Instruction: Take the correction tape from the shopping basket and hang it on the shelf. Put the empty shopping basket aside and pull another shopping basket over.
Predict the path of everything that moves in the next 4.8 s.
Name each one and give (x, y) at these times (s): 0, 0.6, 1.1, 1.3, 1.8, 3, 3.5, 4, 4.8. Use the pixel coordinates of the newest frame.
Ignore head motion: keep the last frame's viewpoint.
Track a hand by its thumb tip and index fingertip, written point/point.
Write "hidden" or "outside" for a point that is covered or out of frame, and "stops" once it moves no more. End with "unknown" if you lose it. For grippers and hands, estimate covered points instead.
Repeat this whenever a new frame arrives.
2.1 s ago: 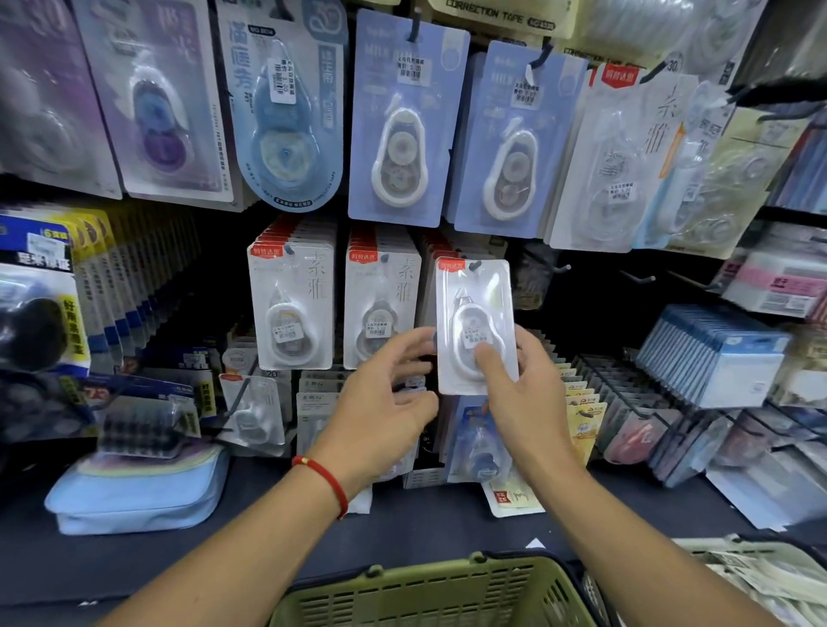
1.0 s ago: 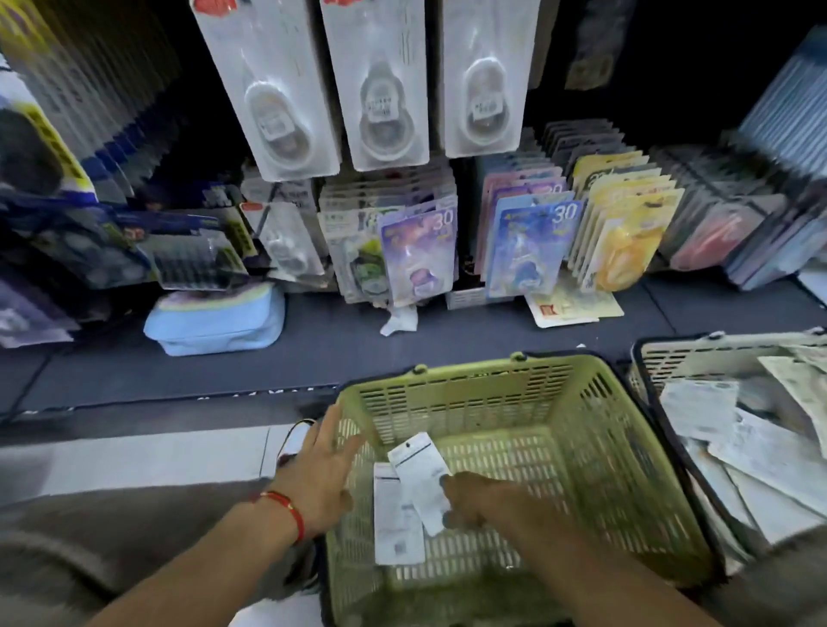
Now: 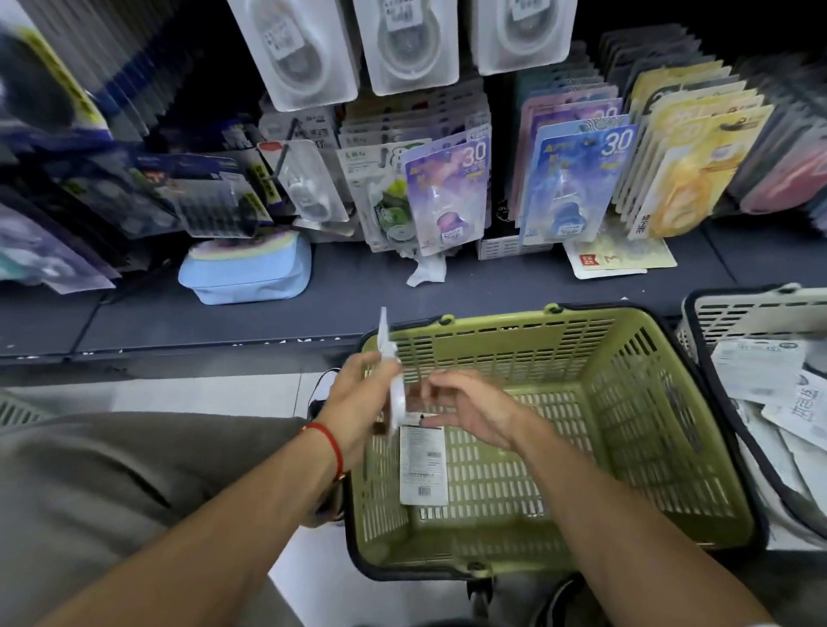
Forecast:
white correction tape pack with red label: (389, 372) (357, 383) (439, 322) (421, 177) (402, 49) outside outside stops
white correction tape pack with red label: (423, 463) (424, 430) (489, 270) (510, 181) outside outside stops
green shopping basket: (549, 442) (549, 442) (549, 442) (549, 442) (549, 442) (549, 442) (549, 442) (522, 429) (423, 459)
left hand: (394, 365)/(389, 364) (355, 369)/(366, 364) (459, 280)/(449, 261) (487, 188)/(464, 151) (409, 23)/outside (385, 4)/outside (393, 105)/(407, 5) (389, 367)/(371, 306) (611, 476)/(580, 402)
right hand: (419, 386)/(416, 397) (434, 438)/(438, 430) (546, 297)/(525, 273) (539, 210)/(537, 230) outside outside (525, 77)/outside (635, 316)/(630, 288) (603, 374)/(580, 328)

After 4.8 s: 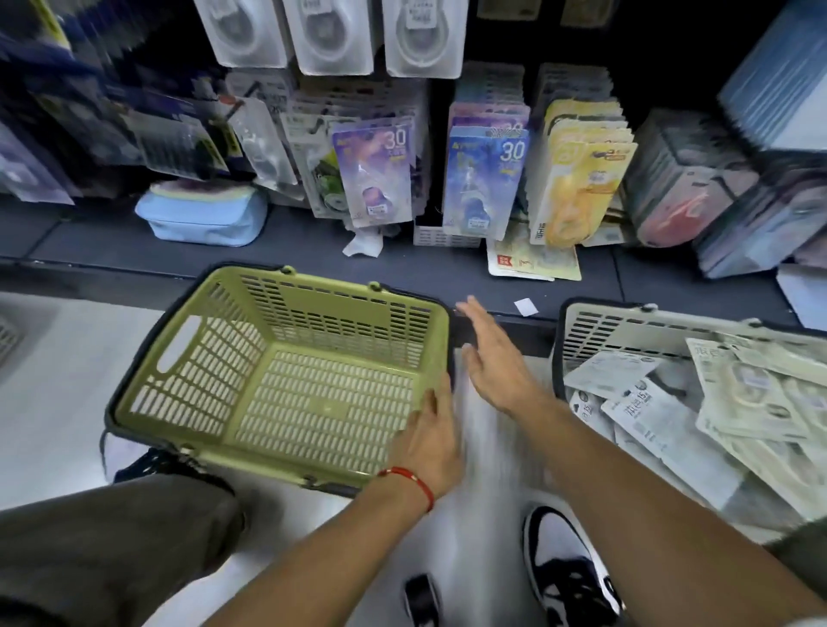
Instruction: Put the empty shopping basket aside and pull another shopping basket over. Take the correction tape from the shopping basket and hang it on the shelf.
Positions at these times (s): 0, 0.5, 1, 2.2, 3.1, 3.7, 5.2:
green shopping basket: (291, 381) (258, 303) stops
white shopping basket: (698, 420) (729, 427) (614, 423) (547, 325) stops
beige 15M correction tape pack: (747, 390) (747, 390) (652, 378) (580, 330) (511, 300) (480, 300) (498, 96)
beige 15M correction tape pack: hidden hidden hidden hidden (596, 341) (532, 319) (517, 95)
beige 15M correction tape pack: hidden hidden hidden hidden hidden (641, 354) (596, 81)
left hand: (456, 430)/(446, 366) (386, 373)/(378, 336) (495, 385)/(469, 356) (623, 318)/(590, 297) (519, 280)/(510, 274) (529, 312)/(513, 299) (581, 101)/(544, 71)
right hand: (473, 348)/(463, 306) (534, 402)/(544, 355) (720, 381)/(700, 352) (595, 312)/(577, 296) (582, 361)/(607, 334) (654, 367)/(663, 357) (594, 119)/(639, 96)

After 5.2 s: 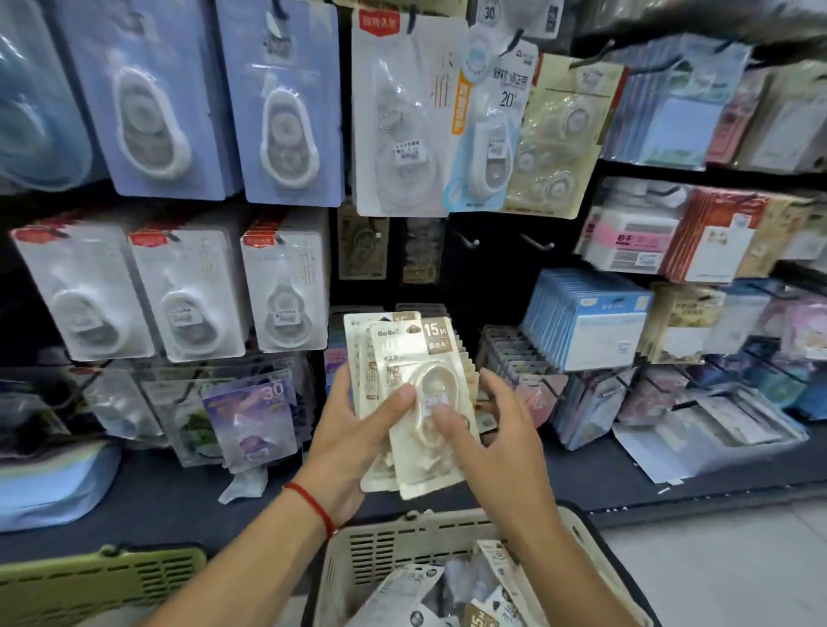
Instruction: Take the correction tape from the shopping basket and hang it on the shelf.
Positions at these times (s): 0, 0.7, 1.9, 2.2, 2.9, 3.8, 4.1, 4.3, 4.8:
beige 15M correction tape pack: (358, 375) (237, 314) (251, 313) (276, 338) (284, 334) (380, 306) (377, 303) (375, 281) (369, 278)
beige 15M correction tape pack: (371, 388) (288, 335) (320, 352) (378, 319) (376, 277) (337, 226) (337, 226) hidden hidden
beige 15M correction tape pack: (424, 406) (351, 324) (315, 230) (315, 230) hidden hidden hidden hidden hidden
left hand: (421, 392)/(390, 359) (317, 335)/(266, 299) (326, 339)/(277, 307) (292, 321)/(268, 318) (294, 333)/(263, 323) (346, 373)/(344, 328) (344, 365)/(339, 325) (316, 363)/(313, 313) (348, 440)/(359, 400)
right hand: (433, 408)/(463, 372) (382, 330)/(385, 328) (345, 369)/(346, 358) (393, 338)/(403, 328) (384, 293)/(400, 277) (400, 317)/(403, 304) (397, 309)/(403, 294) (388, 293)/(399, 271) (429, 415)/(429, 378)

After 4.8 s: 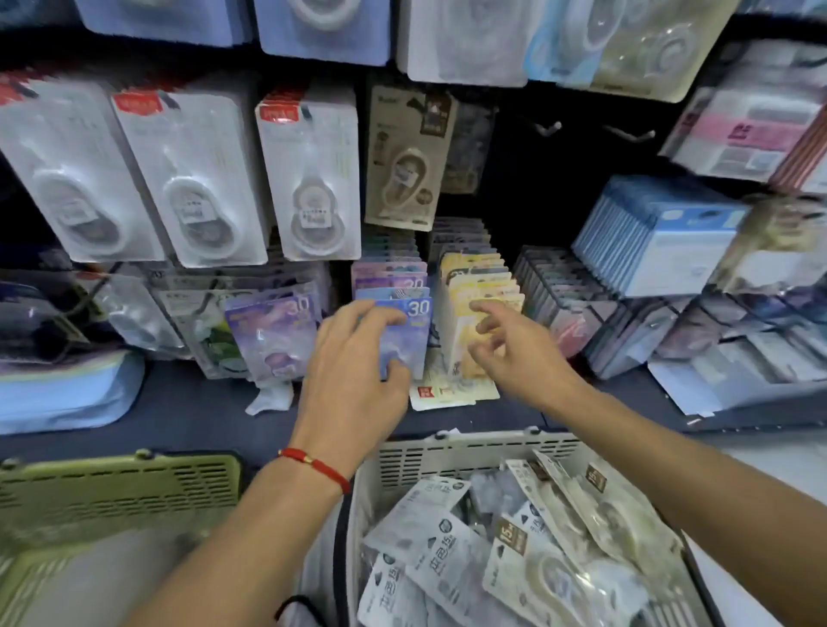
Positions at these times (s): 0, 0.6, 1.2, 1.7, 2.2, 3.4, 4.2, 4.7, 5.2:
beige 15M correction tape pack: (549, 511) (568, 510) (509, 486) (523, 491) (479, 437) (218, 199) (165, 192) (308, 227) (284, 220)
beige 15M correction tape pack: hidden hidden (572, 505) (576, 481) (537, 466) (324, 222) (253, 199) (403, 218) (417, 194)
beige 15M correction tape pack: (549, 582) (549, 582) (549, 582) (549, 582) (554, 601) (460, 230) (415, 163) (372, 89) (372, 89)
left hand: (390, 365)/(401, 322) (496, 514)/(512, 503) (495, 486)/(493, 456) (524, 462)/(510, 448) (493, 466)/(485, 422) (373, 287)/(303, 215) (334, 266)/(268, 202) (374, 266)/(357, 246) (297, 248)/(288, 236)
right hand: (473, 342)/(473, 302) (586, 502)/(581, 488) (563, 507)/(559, 472) (548, 489)/(552, 458) (535, 605)/(553, 529) (475, 212)/(482, 208) (432, 166)/(456, 172) (442, 217)/(442, 210) (443, 181)/(440, 185)

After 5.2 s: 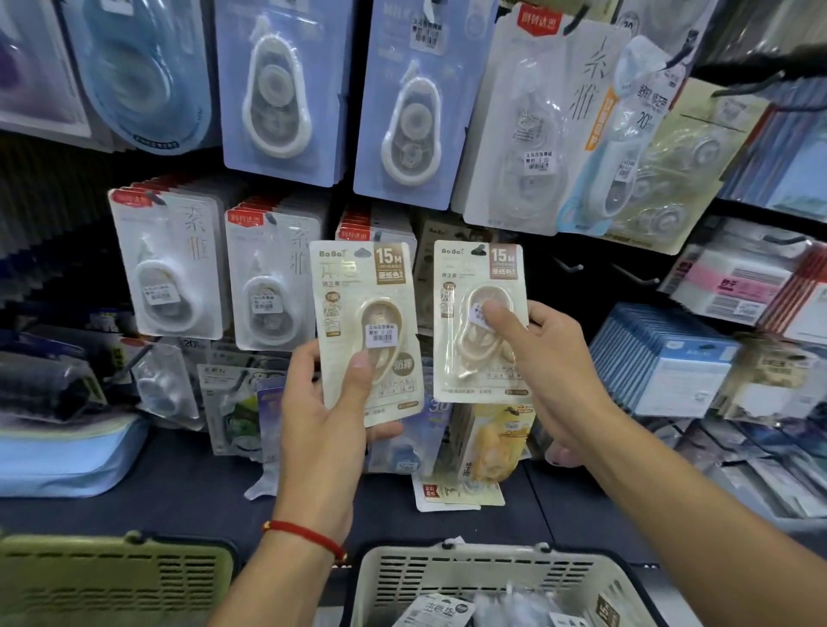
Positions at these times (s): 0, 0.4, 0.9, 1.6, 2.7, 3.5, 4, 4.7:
beige 15M correction tape pack: (368, 332) (362, 328) (392, 337) (471, 321) (428, 275) stops
beige 15M correction tape pack: (479, 322) (455, 287) (452, 245) (452, 245) hidden hidden hidden hidden
beige 15M correction tape pack: (607, 605) (607, 605) (607, 605) (607, 605) outside (523, 610) (500, 601) (443, 523)
beige 15M correction tape pack: hidden hidden hidden hidden outside outside (644, 607) (496, 566)
left hand: (361, 349)/(352, 336) (356, 347)/(348, 336) (390, 362)/(380, 342) (448, 390)/(441, 351) (499, 584)/(527, 539) outside/(526, 598) (504, 598)/(500, 592) (493, 565)/(462, 532)
right hand: (486, 302)/(480, 302) (463, 304)/(480, 295) (460, 319)/(444, 326) (496, 328)/(486, 314) outside/(650, 611) outside (705, 625)/outside outside

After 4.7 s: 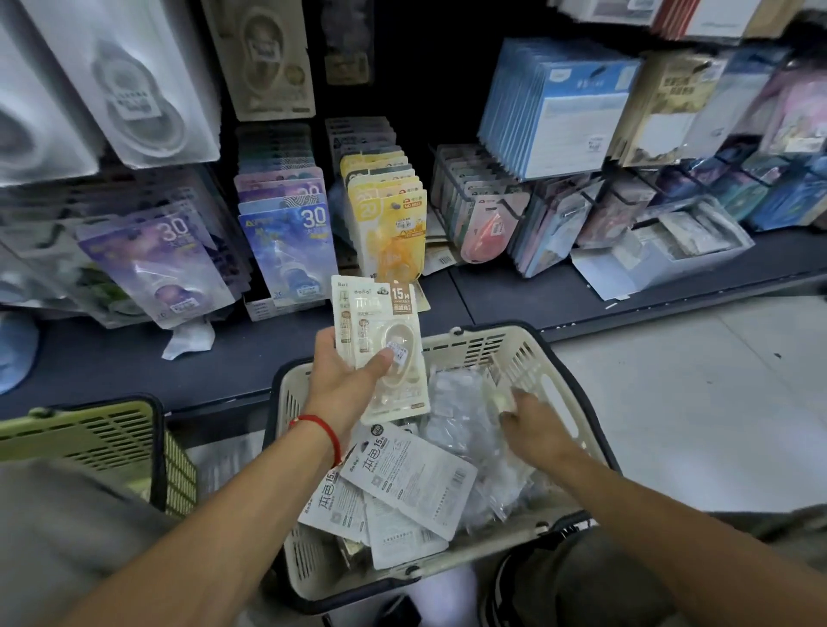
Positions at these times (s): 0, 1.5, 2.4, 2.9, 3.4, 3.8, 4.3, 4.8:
beige 15M correction tape pack: (346, 330) outside (66, 112) (138, 147) (114, 132) (195, 120) (271, 70) (241, 17)
beige 15M correction tape pack: (390, 349) outside (131, 102) (238, 43) (241, 22) outside outside hidden
beige 15M correction tape pack: (501, 398) outside outside outside hidden hidden hidden hidden
left hand: (387, 349)/(357, 330) (88, 123)/outside (198, 146)/(121, 118) (189, 184)/(109, 138) (161, 165)/(74, 116) (207, 182)/(116, 104) (248, 185)/(201, 100) (209, 179)/(176, 96)
right hand: (500, 413)/(500, 405) (267, 19)/(295, 26) (260, 142)/(251, 153) (308, 59)/(313, 67) (296, 32)/(315, 48) (226, 95)/(224, 110) (267, 56)/(301, 38) (272, 146)/(243, 62)

